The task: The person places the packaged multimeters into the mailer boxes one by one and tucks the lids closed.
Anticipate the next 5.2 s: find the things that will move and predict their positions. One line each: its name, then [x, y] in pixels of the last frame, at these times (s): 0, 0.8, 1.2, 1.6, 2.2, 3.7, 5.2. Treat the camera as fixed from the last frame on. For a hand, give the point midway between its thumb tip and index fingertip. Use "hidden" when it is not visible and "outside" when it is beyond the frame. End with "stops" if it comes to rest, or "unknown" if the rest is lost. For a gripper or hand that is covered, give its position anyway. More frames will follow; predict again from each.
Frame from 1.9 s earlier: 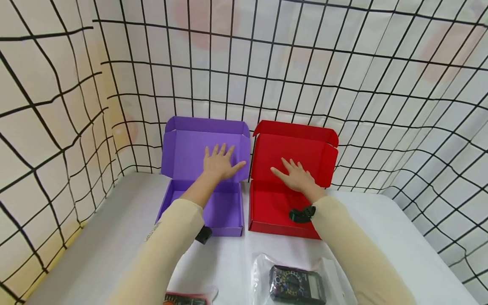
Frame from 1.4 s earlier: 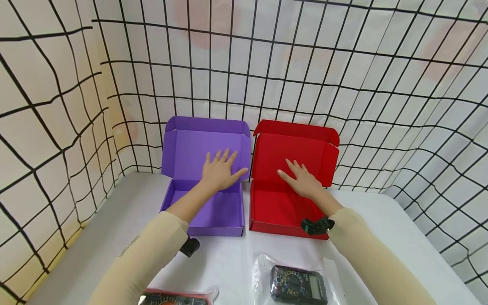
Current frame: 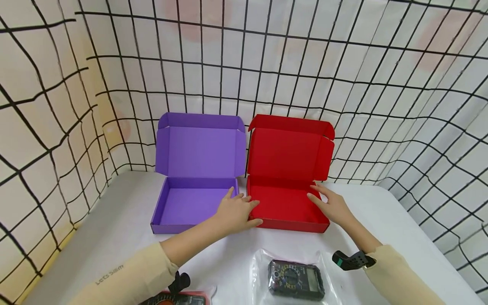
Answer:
left hand: [263, 211] [265, 225] [273, 230] [284, 249] [291, 282] stops
right hand: [313, 190] [325, 203] [326, 206] stops

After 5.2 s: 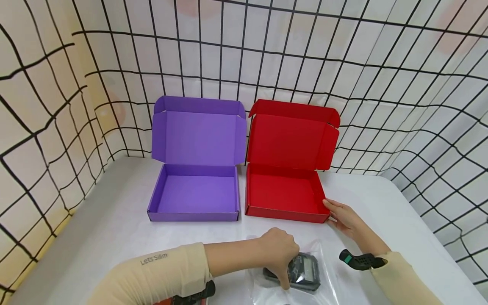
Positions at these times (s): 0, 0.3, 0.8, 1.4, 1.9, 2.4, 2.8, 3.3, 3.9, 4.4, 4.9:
black multimeter in clear bag: [293, 270] [291, 263] [287, 244] [285, 218] [286, 201] [286, 185] [286, 179] [284, 179] [283, 185] [283, 188] [282, 190]
left hand: [292, 273] [289, 266] [286, 247] [283, 220] [285, 202] [288, 188] [288, 181] [287, 181] [287, 187] [286, 190] [284, 191]

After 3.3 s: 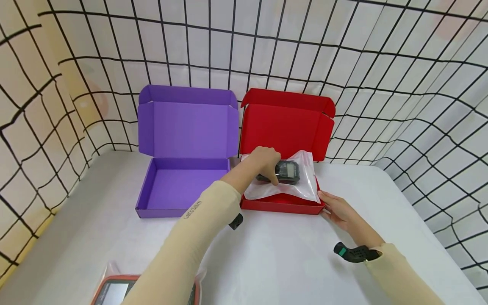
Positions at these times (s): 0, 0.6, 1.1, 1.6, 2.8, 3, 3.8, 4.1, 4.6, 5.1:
black multimeter in clear bag: [278, 172] [278, 178] [277, 181] stops
left hand: [281, 175] [281, 181] [280, 183] [278, 184] [289, 192] [291, 202] [282, 200] [278, 183] [261, 160] [253, 141]
right hand: [321, 190] [322, 191] [321, 190] [321, 190] [321, 190] [321, 191] [322, 189] [326, 178] [330, 168] [340, 150]

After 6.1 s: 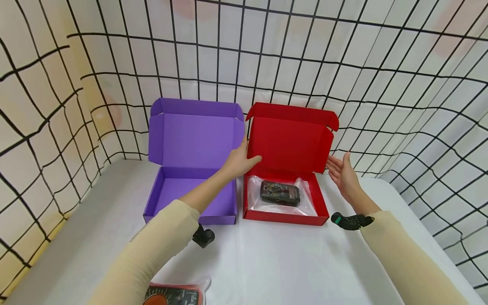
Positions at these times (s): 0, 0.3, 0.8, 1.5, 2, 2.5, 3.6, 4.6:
red mailer box: [287, 169] [287, 169] [289, 171] [289, 176] [289, 176] [289, 179] [288, 187] [286, 197]
left hand: [256, 144] [252, 140] [252, 149] [247, 152] [251, 152] [247, 157] [255, 173] [252, 194]
right hand: [340, 153] [338, 155] [338, 162] [338, 171] [337, 172] [338, 177] [339, 182] [333, 205]

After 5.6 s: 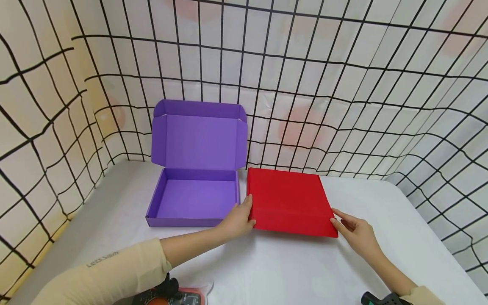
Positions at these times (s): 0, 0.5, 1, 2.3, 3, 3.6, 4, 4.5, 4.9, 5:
left hand: [257, 207] [258, 221] [256, 223] [256, 216] [257, 197] [254, 194] [258, 194] stops
right hand: [335, 214] [334, 217] [337, 219] [335, 221] [325, 216] stops

